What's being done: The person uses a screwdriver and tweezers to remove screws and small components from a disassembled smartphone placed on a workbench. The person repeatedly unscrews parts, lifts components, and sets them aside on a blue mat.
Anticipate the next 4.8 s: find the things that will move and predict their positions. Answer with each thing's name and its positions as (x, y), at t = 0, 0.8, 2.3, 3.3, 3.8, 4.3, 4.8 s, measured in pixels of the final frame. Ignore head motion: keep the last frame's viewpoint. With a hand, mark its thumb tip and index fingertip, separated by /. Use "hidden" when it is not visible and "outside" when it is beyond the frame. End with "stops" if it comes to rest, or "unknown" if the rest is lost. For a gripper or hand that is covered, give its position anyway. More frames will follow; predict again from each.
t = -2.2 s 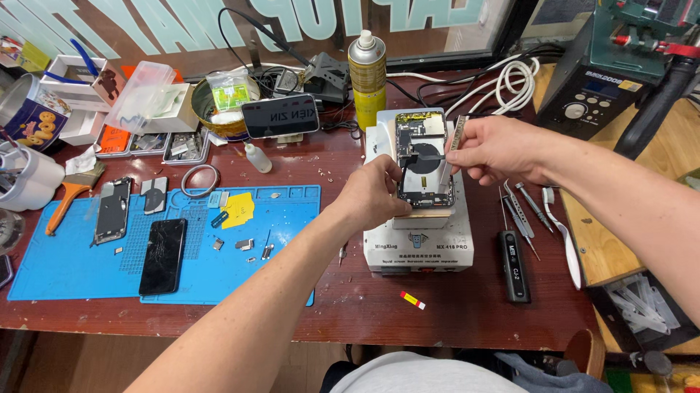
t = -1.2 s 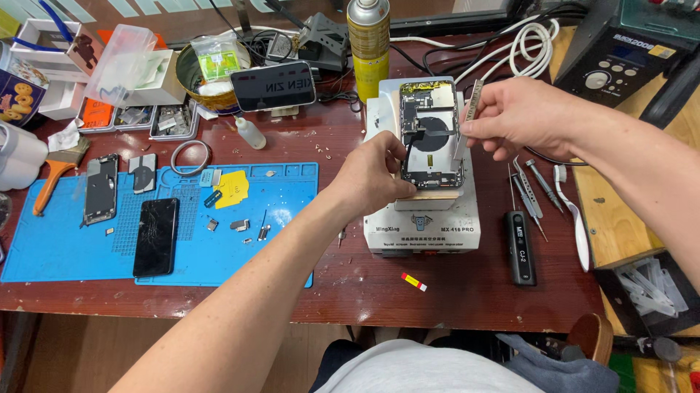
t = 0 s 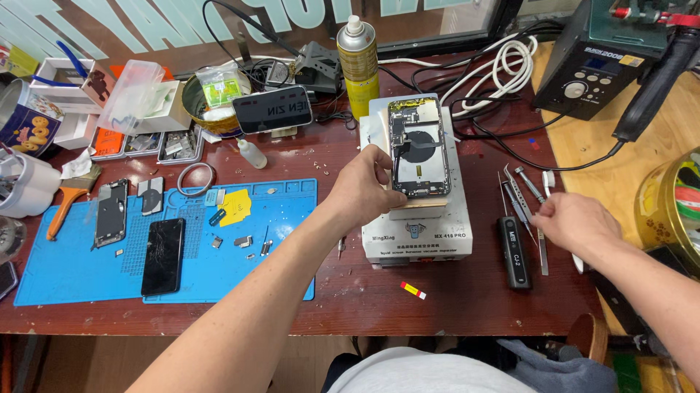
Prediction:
blue-grey precision screwdriver: (518, 209) hidden (531, 147) (470, 152) (438, 169) (435, 173) (442, 169)
left hand: (404, 204)/(388, 171) (406, 205)/(390, 173) (404, 203)/(387, 172) (443, 200)/(438, 176) (442, 191)/(439, 180) (436, 193)/(440, 187) (436, 191)/(440, 178)
right hand: (530, 226)/(544, 221) (468, 208)/(468, 199) (524, 156)/(535, 159) (476, 146)/(487, 112) (445, 143)/(437, 114) (446, 152)/(435, 136) (454, 154)/(432, 135)

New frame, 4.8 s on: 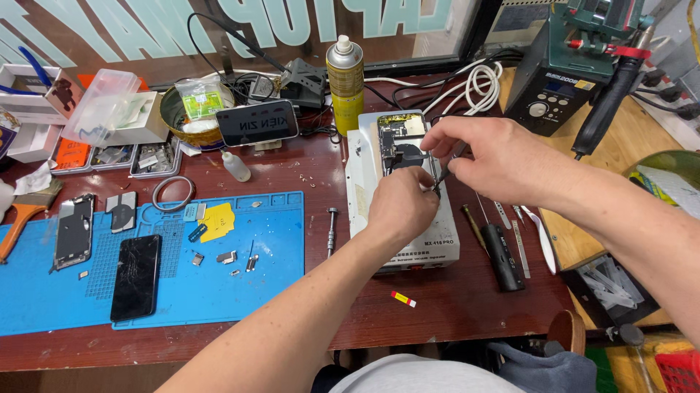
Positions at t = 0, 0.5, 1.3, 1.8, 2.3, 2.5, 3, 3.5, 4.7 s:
blue-grey precision screwdriver: (446, 171) (450, 167) (452, 165) (462, 155) (480, 144) (483, 144) (486, 139) (492, 122) (399, 152)
left hand: (428, 197)/(429, 184) (427, 196)/(433, 189) (428, 196)/(430, 184) (430, 200)/(432, 186) (431, 190)/(430, 191) (429, 189)/(433, 191) (429, 189)/(427, 189) (431, 177)/(424, 178) (302, 283)/(301, 290)
right hand: (449, 161)/(427, 143) (448, 157)/(436, 140) (452, 154)/(438, 136) (463, 154)/(444, 133) (482, 142)/(466, 121) (488, 141)/(474, 121) (489, 138)/(478, 117) (495, 113)/(490, 89) (407, 135)/(402, 122)

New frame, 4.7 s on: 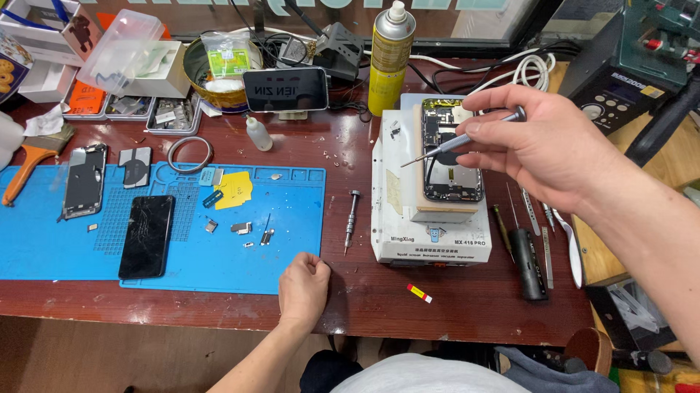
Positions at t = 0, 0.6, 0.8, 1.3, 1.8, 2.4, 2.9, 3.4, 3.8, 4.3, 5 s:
blue-grey precision screwdriver: (459, 140) (473, 143) (474, 144) (497, 130) (515, 123) (512, 125) (548, 133) (533, 165) (512, 152) (529, 143) (497, 140)
left hand: (322, 263)/(320, 269) (314, 244)/(310, 247) (321, 250)/(316, 253) (306, 227)/(299, 230) (305, 236)/(307, 233) (303, 234)/(301, 228) (394, 183)/(390, 177) (463, 207)/(460, 171) (451, 201)/(455, 180) (456, 203)/(447, 174) (431, 200)/(411, 166)
right hand: (475, 122)/(467, 107) (488, 124)/(479, 112) (489, 125)/(482, 112) (523, 110)/(514, 98) (548, 103)/(539, 91) (544, 103)/(537, 90) (570, 114)/(571, 94) (546, 150)/(546, 125) (521, 137)/(511, 122) (538, 132)/(533, 100) (505, 127)/(500, 101)

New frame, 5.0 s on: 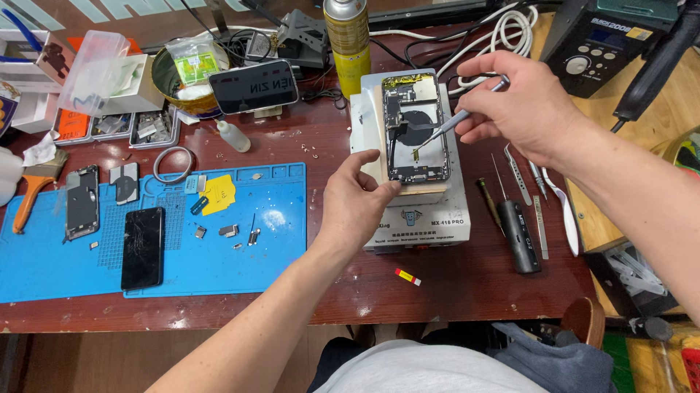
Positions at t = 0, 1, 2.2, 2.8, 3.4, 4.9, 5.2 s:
blue-grey precision screwdriver: (458, 118) (441, 134) (519, 123) (554, 187) hidden hidden hidden
brass screwdriver: (491, 205) (491, 205) (491, 205) (491, 205) (484, 194) (449, 156) (449, 156)
left hand: (396, 189)/(375, 156) (397, 188)/(377, 156) (400, 186)/(380, 157) (392, 180)/(382, 165) (379, 180)/(379, 165) (395, 177)/(390, 167) (394, 177)/(389, 167)
right hand: (463, 103)/(457, 75) (445, 117)/(434, 106) (539, 110)/(534, 103) (561, 191)/(565, 188) (480, 199)/(496, 194) (453, 148)/(449, 142) (453, 147)/(448, 141)

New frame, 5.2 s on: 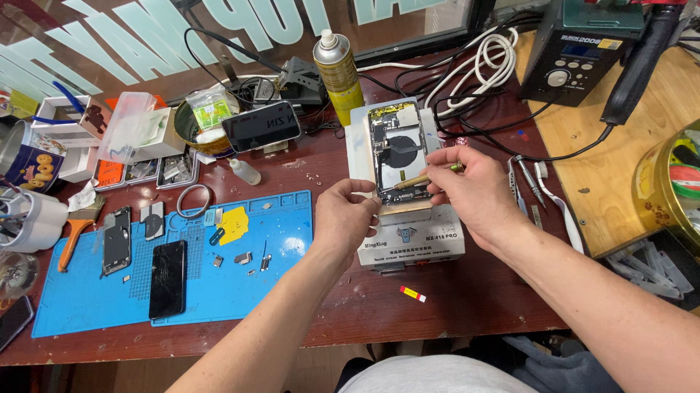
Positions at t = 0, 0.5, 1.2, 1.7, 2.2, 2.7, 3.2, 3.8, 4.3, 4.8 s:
dark grey metal screwdriver: (530, 180) (530, 180) (530, 180) (530, 180) (530, 180) (530, 180) (505, 179) (465, 140) (411, 185) (408, 190)
brass screwdriver: (424, 178) (424, 177) (419, 182) (449, 146) (499, 185) (482, 208) (463, 234) stops
left hand: (378, 201)/(375, 191) (378, 201)/(375, 192) (379, 201)/(377, 193) (358, 192)/(358, 188) (335, 251)/(322, 252) (336, 253)/(325, 250) (331, 227)/(328, 233) (369, 196)/(365, 189) (379, 203)/(372, 183) (383, 206)/(374, 184)
right hand: (428, 170)/(425, 164) (427, 169)/(425, 164) (422, 163)/(424, 166) (461, 138)/(456, 137) (506, 186)/(509, 184) (470, 227)/(481, 222) (520, 187)/(529, 183) (496, 128)/(498, 126) (438, 169)/(445, 172) (435, 173)/(442, 175)

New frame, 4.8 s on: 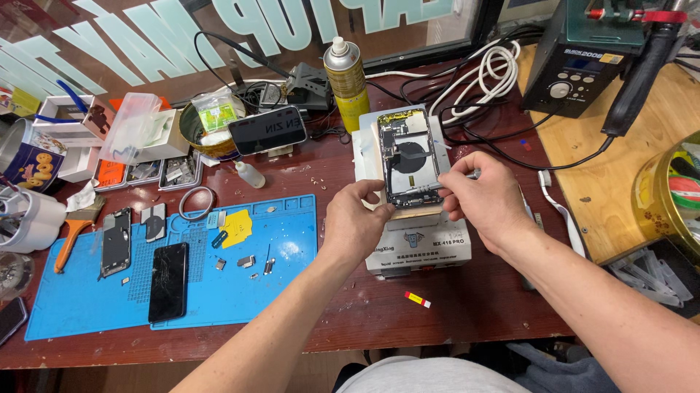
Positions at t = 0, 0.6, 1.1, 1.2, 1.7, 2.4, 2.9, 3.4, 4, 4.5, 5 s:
dark grey metal screwdriver: (434, 186) (432, 185) (428, 187) (429, 187) (426, 188) (428, 187) (428, 189) (427, 190) (426, 192) (354, 195) (260, 224)
opened smartphone chassis: (409, 158) (410, 158) (409, 159) (409, 159) (408, 159) (407, 159) (407, 159) (407, 158) (408, 160) (389, 158) (389, 158)
small black phone component: hidden hidden hidden hidden hidden hidden hidden hidden hidden (297, 233) (215, 299)
left hand: (391, 209)/(381, 187) (392, 208)/(383, 187) (391, 209)/(383, 189) (391, 210)/(382, 189) (390, 210)/(383, 188) (389, 210)/(379, 190) (388, 205)/(382, 195) (388, 207)/(382, 194) (390, 205)/(383, 199) (313, 218)/(313, 218) (219, 296)/(218, 293)
right hand: (443, 176)/(450, 179) (443, 170)/(443, 173) (443, 172)/(443, 177) (444, 173)/(442, 177) (444, 178)/(442, 178) (449, 183)/(443, 178) (448, 182)/(443, 179) (449, 183)/(446, 181) (449, 184)/(446, 183) (405, 175)/(402, 174) (338, 196)/(337, 194)

